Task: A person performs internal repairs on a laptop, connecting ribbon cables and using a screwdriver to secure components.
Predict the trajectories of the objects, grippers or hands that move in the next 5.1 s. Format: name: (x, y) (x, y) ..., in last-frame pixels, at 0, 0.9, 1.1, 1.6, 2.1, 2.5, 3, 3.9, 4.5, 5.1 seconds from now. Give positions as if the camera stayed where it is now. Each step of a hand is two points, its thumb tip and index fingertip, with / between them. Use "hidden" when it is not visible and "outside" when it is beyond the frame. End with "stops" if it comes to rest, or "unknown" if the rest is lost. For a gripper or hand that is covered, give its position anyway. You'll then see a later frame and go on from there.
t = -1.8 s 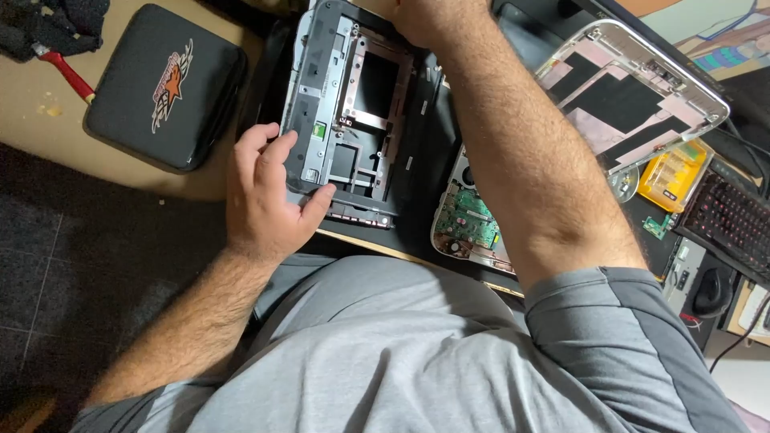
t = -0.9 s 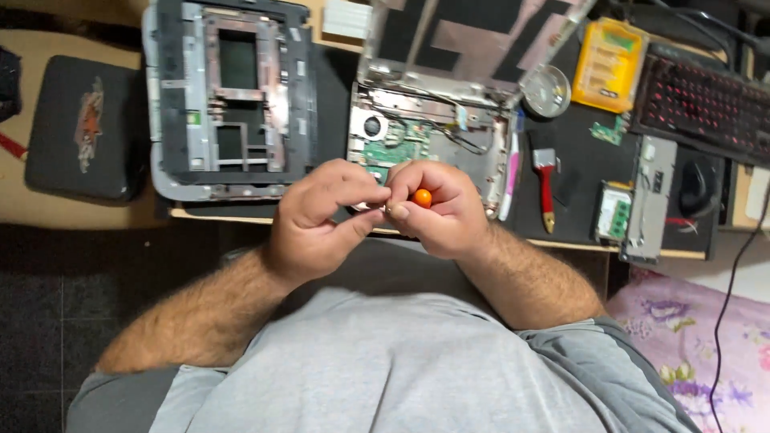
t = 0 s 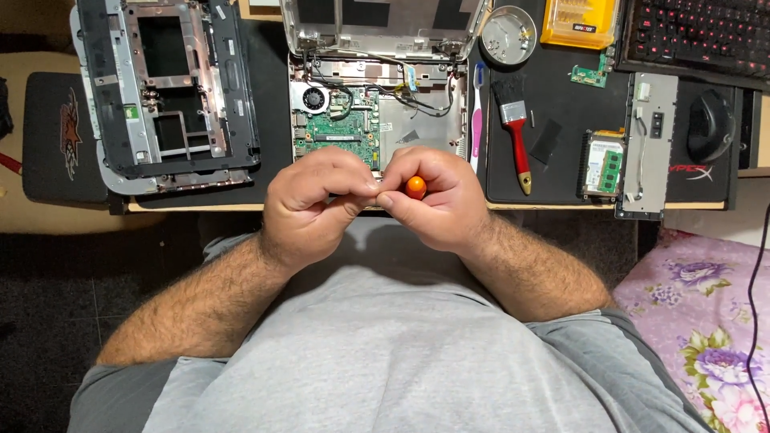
orange-handled screwdriver: (415, 186) (408, 227) (409, 222) (431, 212) (415, 226) (407, 232) (407, 231) (383, 212) (294, 48) (301, 51)
tiny screw: hidden hidden hidden (372, 208) (368, 219) (364, 221) (361, 222) (322, 207) hidden hidden
left hand: (379, 191)/(376, 192) (371, 209)/(372, 213) (371, 202)/(370, 211) (363, 198)/(365, 205) (363, 211)/(364, 215) (362, 214)/(360, 219) (358, 216)/(358, 222) (327, 200)/(332, 188) (352, 195)/(326, 128) (366, 179)/(317, 112)
right hand: (379, 196)/(381, 192) (378, 210)/(370, 215) (377, 210)/(369, 208) (447, 231)/(475, 196) (427, 250)/(457, 228) (415, 253)/(440, 236) (405, 256)/(425, 242) (384, 230)/(403, 223) (298, 55)/(283, 22) (304, 56)/(293, 33)

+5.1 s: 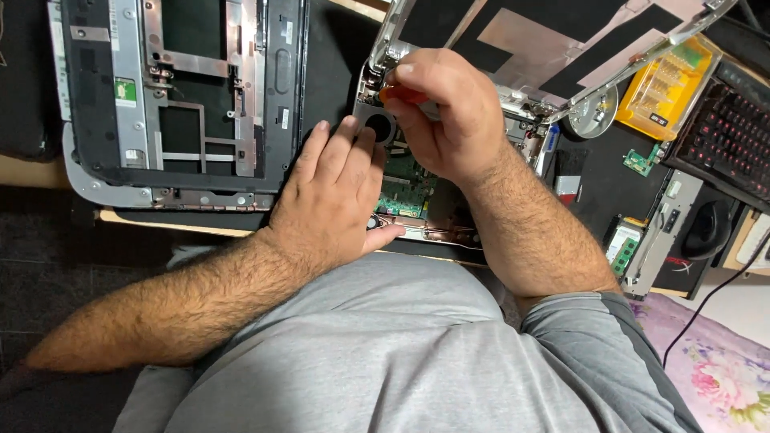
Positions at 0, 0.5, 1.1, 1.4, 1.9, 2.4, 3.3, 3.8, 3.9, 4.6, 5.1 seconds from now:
orange-handled screwdriver: (401, 93) (397, 94) (390, 95) (386, 95) (378, 101) (379, 98) (382, 94) stops
right hand: (397, 92)/(404, 73) (390, 94)/(396, 73) (385, 91)/(388, 73) (389, 96)/(382, 67) (382, 112)/(384, 86) (384, 94)/(394, 92) (396, 90)/(393, 82) (372, 98)/(411, 86) (392, 100)/(398, 72) (396, 100)/(397, 76) (391, 85)/(396, 76)

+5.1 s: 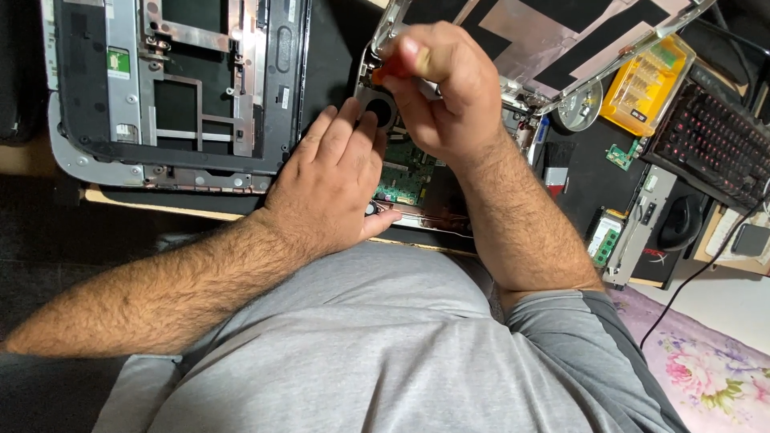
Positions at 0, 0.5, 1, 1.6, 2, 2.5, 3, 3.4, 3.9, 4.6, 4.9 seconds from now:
orange-handled screwdriver: (390, 70) (393, 70) (510, 69) (433, 131) (430, 126) (430, 126) stops
left hand: (407, 217)/(378, 133) (406, 215)/(381, 130) (401, 213)/(374, 149) (397, 146)/(394, 119) (400, 116)/(394, 112) (399, 113)/(391, 113) (390, 110)/(379, 108) (383, 106)/(382, 105) (380, 103)/(379, 105) (395, 108)/(374, 100) (393, 102)/(380, 107)
right hand: (396, 65)/(405, 52) (382, 70)/(405, 57) (510, 67)/(553, 49) (432, 132)/(427, 118) (422, 131)/(427, 120) (427, 128)/(422, 120) (427, 131)/(421, 123) (426, 130)/(430, 127) (424, 131)/(429, 124) stops

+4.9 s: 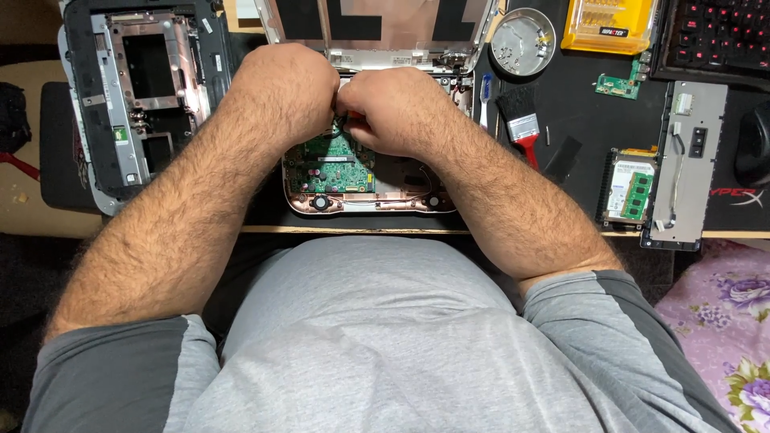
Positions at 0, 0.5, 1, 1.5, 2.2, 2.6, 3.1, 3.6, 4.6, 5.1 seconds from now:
black laptop cable with connector: (337, 108) (338, 113) (327, 122) stops
left hand: (313, 106)/(309, 114) (292, 125)/(290, 104) (309, 147)/(302, 131) (312, 151)/(304, 128) (316, 155)/(303, 128) (317, 157)/(300, 136) (323, 143)/(312, 142) (317, 133)/(311, 133) (316, 129)/(309, 132) (316, 132)/(311, 126)
right hand: (356, 126)/(354, 114) (359, 120)/(346, 111) (352, 127)/(332, 116) (350, 126)/(332, 117) (344, 120)/(344, 115) (351, 118)/(346, 115) (349, 121)/(352, 115) (353, 123)/(347, 121) stops

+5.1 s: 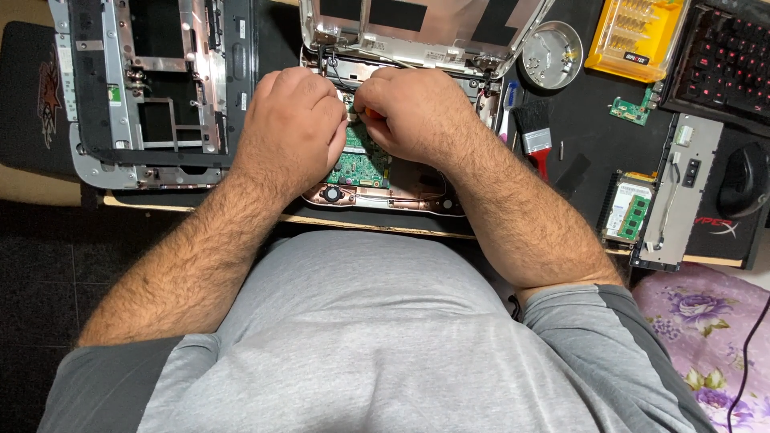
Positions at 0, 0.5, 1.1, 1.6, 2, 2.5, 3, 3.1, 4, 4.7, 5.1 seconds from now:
left hand: (340, 119)/(336, 112) (349, 128)/(337, 117) (346, 112)/(343, 114) (348, 117)/(340, 117) (342, 110)/(338, 115) (344, 112)/(344, 109) (341, 113)/(339, 112) (341, 113)/(339, 112) (315, 106)/(311, 75) (306, 106)/(303, 75) (300, 106)/(302, 85)

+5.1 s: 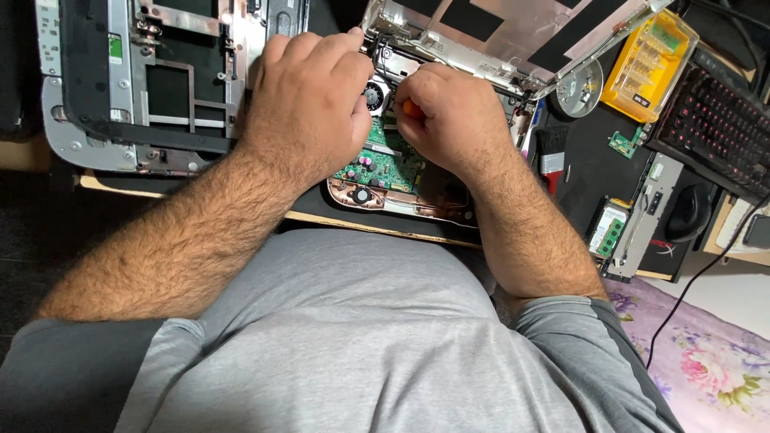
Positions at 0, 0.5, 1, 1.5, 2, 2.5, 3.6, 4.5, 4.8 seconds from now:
orange-handled screwdriver: (411, 109) (412, 105) (408, 98) (419, 101) (411, 97) (412, 94) (608, 185) (607, 164) (607, 164)
black laptop cable with connector: (395, 96) (391, 90) (388, 83) (393, 85) (390, 76) hidden (412, 114) stops
left hand: (351, 100)/(360, 77) (346, 105)/(351, 87) (352, 103)/(351, 91) (357, 107)/(358, 85) (352, 105)/(357, 87) (354, 105)/(354, 85) (383, 208)/(382, 207) (378, 196)/(369, 186) (377, 199)/(370, 197)
right hand: (408, 115)/(404, 102) (414, 113)/(405, 103) (414, 109)/(414, 104) (419, 114)/(409, 101) (417, 105)/(416, 101) (414, 101)/(416, 96) (584, 205)/(599, 192) (553, 214)/(571, 180) (552, 211)/(565, 188)

